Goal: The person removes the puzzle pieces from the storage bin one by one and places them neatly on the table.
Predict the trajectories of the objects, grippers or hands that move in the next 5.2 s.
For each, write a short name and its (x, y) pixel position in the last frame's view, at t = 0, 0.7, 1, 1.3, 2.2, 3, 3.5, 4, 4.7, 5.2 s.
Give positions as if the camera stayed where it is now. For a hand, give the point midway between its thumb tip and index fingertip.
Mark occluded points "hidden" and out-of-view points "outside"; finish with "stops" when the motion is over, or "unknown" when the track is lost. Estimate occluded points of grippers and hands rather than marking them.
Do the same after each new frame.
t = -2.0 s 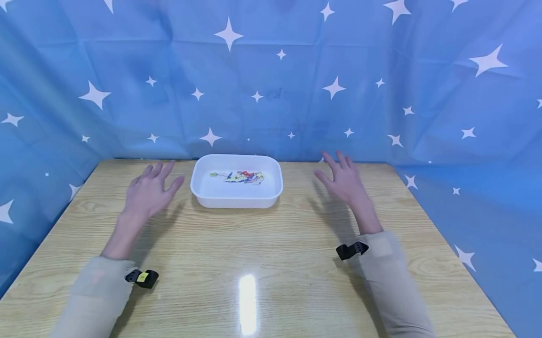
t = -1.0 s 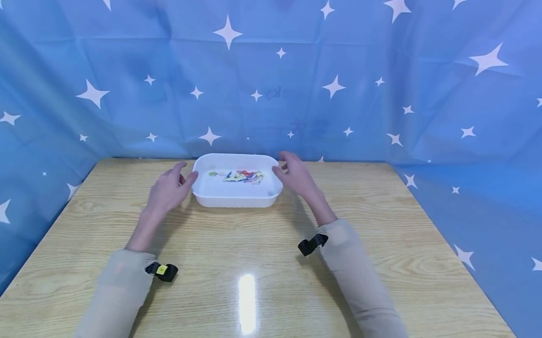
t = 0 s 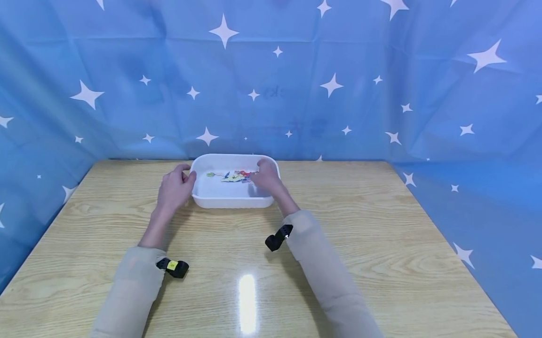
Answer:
pale yellow puzzle piece: hidden (250, 181) (248, 180) (247, 173) (271, 156) (290, 177) stops
right hand: (262, 170) (260, 182) (255, 180) (255, 171) (281, 156) (301, 174) (301, 176) (302, 168) (276, 160) (257, 172)

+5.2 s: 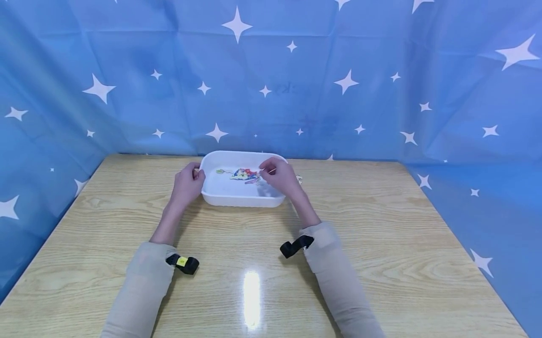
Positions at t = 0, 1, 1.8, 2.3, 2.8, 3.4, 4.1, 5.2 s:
small green puzzle piece: hidden hidden (256, 179) (254, 174) (265, 170) (299, 166) (310, 180) hidden
right hand: (267, 171) (265, 185) (263, 182) (260, 175) (271, 171) (304, 167) (318, 180) (304, 162)

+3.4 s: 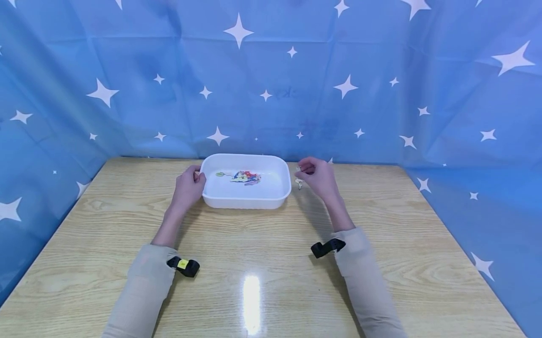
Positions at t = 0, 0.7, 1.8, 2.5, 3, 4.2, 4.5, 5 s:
small green puzzle piece: (299, 169) (310, 183) hidden (309, 184) stops
tiny pale pink puzzle piece: hidden hidden hidden hidden hidden (260, 168) (271, 164) (297, 167)
right hand: (304, 170) (318, 183) (304, 165) (266, 168) (265, 172) (267, 165) (277, 162) (304, 167)

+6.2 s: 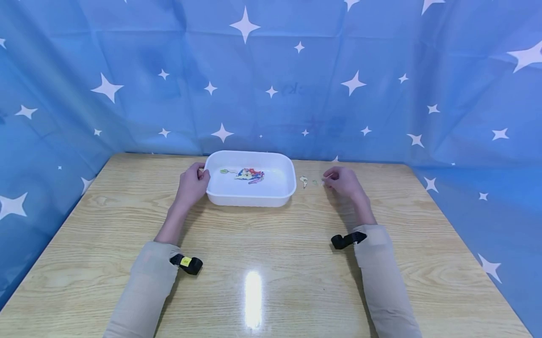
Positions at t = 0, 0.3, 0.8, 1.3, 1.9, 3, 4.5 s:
long curved purple puzzle piece: (255, 181) (255, 181) (255, 181) (255, 181) (254, 181) (254, 178) (322, 159)
right hand: (331, 178) (326, 167) (296, 163) (269, 169) (261, 174) (260, 179) (333, 165)

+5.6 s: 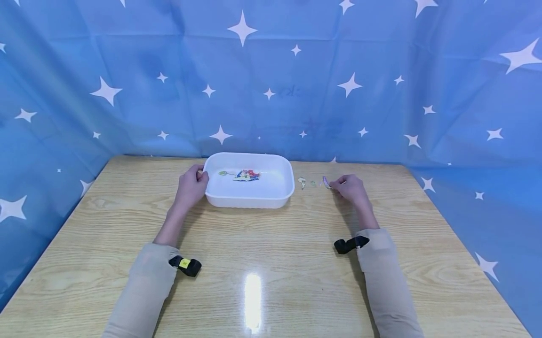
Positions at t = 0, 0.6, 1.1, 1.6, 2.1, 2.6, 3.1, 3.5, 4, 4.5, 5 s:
red puzzle piece: (251, 173) (251, 173) (251, 173) (251, 173) (251, 173) (253, 174) (254, 170) (266, 161) (296, 159) (327, 171) (339, 178)
right hand: (340, 185) (334, 173) (303, 165) (275, 165) (263, 170) (259, 177) (259, 174) (271, 164) (302, 162) (332, 171) (345, 181)

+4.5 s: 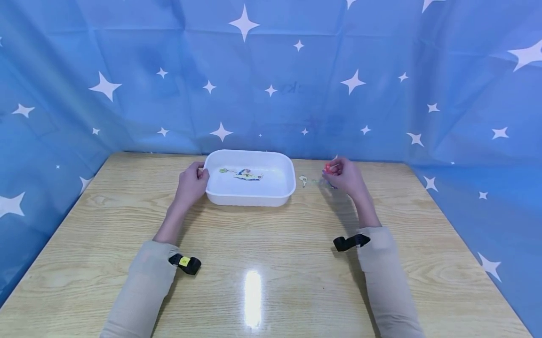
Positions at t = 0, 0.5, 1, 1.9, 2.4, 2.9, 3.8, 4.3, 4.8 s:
red puzzle piece: (329, 169) (341, 177) stops
right hand: (334, 169) (347, 180) (349, 178) (315, 162) (278, 163) (258, 170) (253, 177) stops

